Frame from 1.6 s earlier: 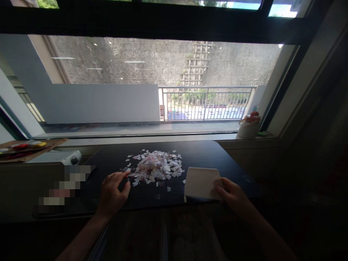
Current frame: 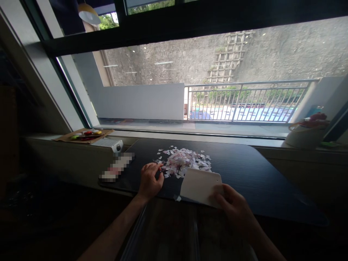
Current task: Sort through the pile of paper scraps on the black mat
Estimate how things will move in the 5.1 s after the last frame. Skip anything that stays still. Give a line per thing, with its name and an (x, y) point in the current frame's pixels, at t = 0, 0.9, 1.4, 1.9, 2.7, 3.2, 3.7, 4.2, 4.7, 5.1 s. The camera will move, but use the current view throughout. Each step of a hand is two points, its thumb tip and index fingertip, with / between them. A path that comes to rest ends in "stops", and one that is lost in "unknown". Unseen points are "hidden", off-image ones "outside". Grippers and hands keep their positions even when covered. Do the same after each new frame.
white plastic scraper: (202, 187) (196, 191) (226, 182) (242, 182) (234, 193) (231, 189) (230, 186) (217, 177) (216, 176) (213, 188)
right hand: (213, 191)/(211, 189) (208, 194)/(206, 191) (238, 189)/(236, 186) (257, 189)/(253, 186) (250, 197)/(244, 194) (245, 195)/(243, 193) (250, 194)/(249, 193) (228, 182)/(226, 180) (226, 182)/(225, 181) (223, 196)/(221, 194)

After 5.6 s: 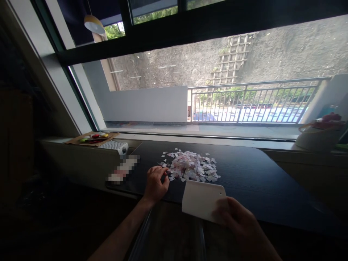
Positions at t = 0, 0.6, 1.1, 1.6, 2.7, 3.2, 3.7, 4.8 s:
white plastic scraper: (204, 202) (214, 184) (211, 185) (206, 181) (204, 187) (204, 184) (202, 187) (215, 175)
right hand: (219, 206)/(217, 204) (224, 190)/(223, 189) (222, 191)/(220, 190) (216, 189)/(215, 187) (218, 192)/(216, 191) (215, 190)/(213, 188) (213, 190)/(211, 189) (223, 181)/(223, 180)

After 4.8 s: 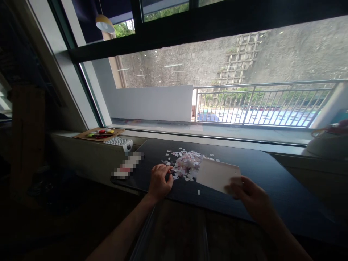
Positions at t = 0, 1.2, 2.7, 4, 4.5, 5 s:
white plastic scraper: (219, 176) (239, 177) (252, 182) (251, 186) (251, 191) (251, 194)
right hand: (228, 183)/(227, 182) (256, 185)/(252, 185) (269, 188)/(265, 186) (265, 192)/(261, 189) (271, 198)/(265, 195) (268, 198)/(264, 196)

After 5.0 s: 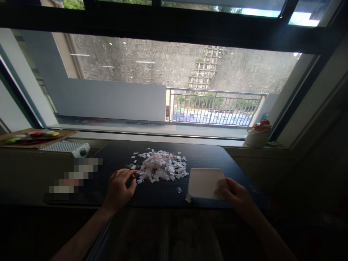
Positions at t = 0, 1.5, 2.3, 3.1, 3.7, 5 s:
white plastic scraper: (207, 183) (192, 185) (210, 177) (203, 169) (203, 172) (201, 180)
right hand: (218, 185)/(216, 183) (199, 193)/(199, 192) (220, 183)/(219, 181) (213, 174)/(210, 174) (214, 175)/(211, 174) (215, 179)/(211, 178)

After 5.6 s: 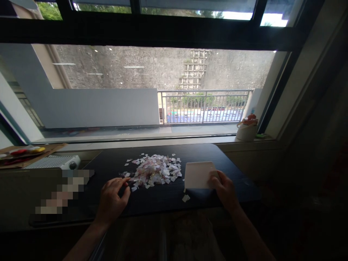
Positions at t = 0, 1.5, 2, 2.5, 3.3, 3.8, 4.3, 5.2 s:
white plastic scraper: (200, 175) (201, 183) (201, 185) (200, 186) (197, 187) (199, 179) (197, 179) (184, 200)
right hand: (212, 176)/(209, 175) (213, 180)/(209, 179) (213, 181)/(209, 180) (213, 182)/(208, 181) (209, 181)/(205, 180) (212, 177)/(209, 176) (203, 188)/(204, 190) (191, 213)/(192, 211)

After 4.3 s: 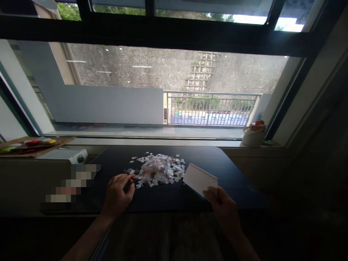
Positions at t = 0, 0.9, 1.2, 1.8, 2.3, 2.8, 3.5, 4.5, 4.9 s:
white plastic scraper: (201, 181) (187, 201) (196, 173) (183, 175) (194, 176) (189, 186) (177, 199) (181, 192) (169, 196)
right hand: (207, 191)/(207, 193) (194, 214)/(195, 213) (202, 179)/(202, 178) (193, 180)/(191, 178) (201, 180)/(199, 179) (197, 192)/(196, 191) (188, 204)/(187, 207) (191, 195)/(190, 196) (180, 197)/(178, 199)

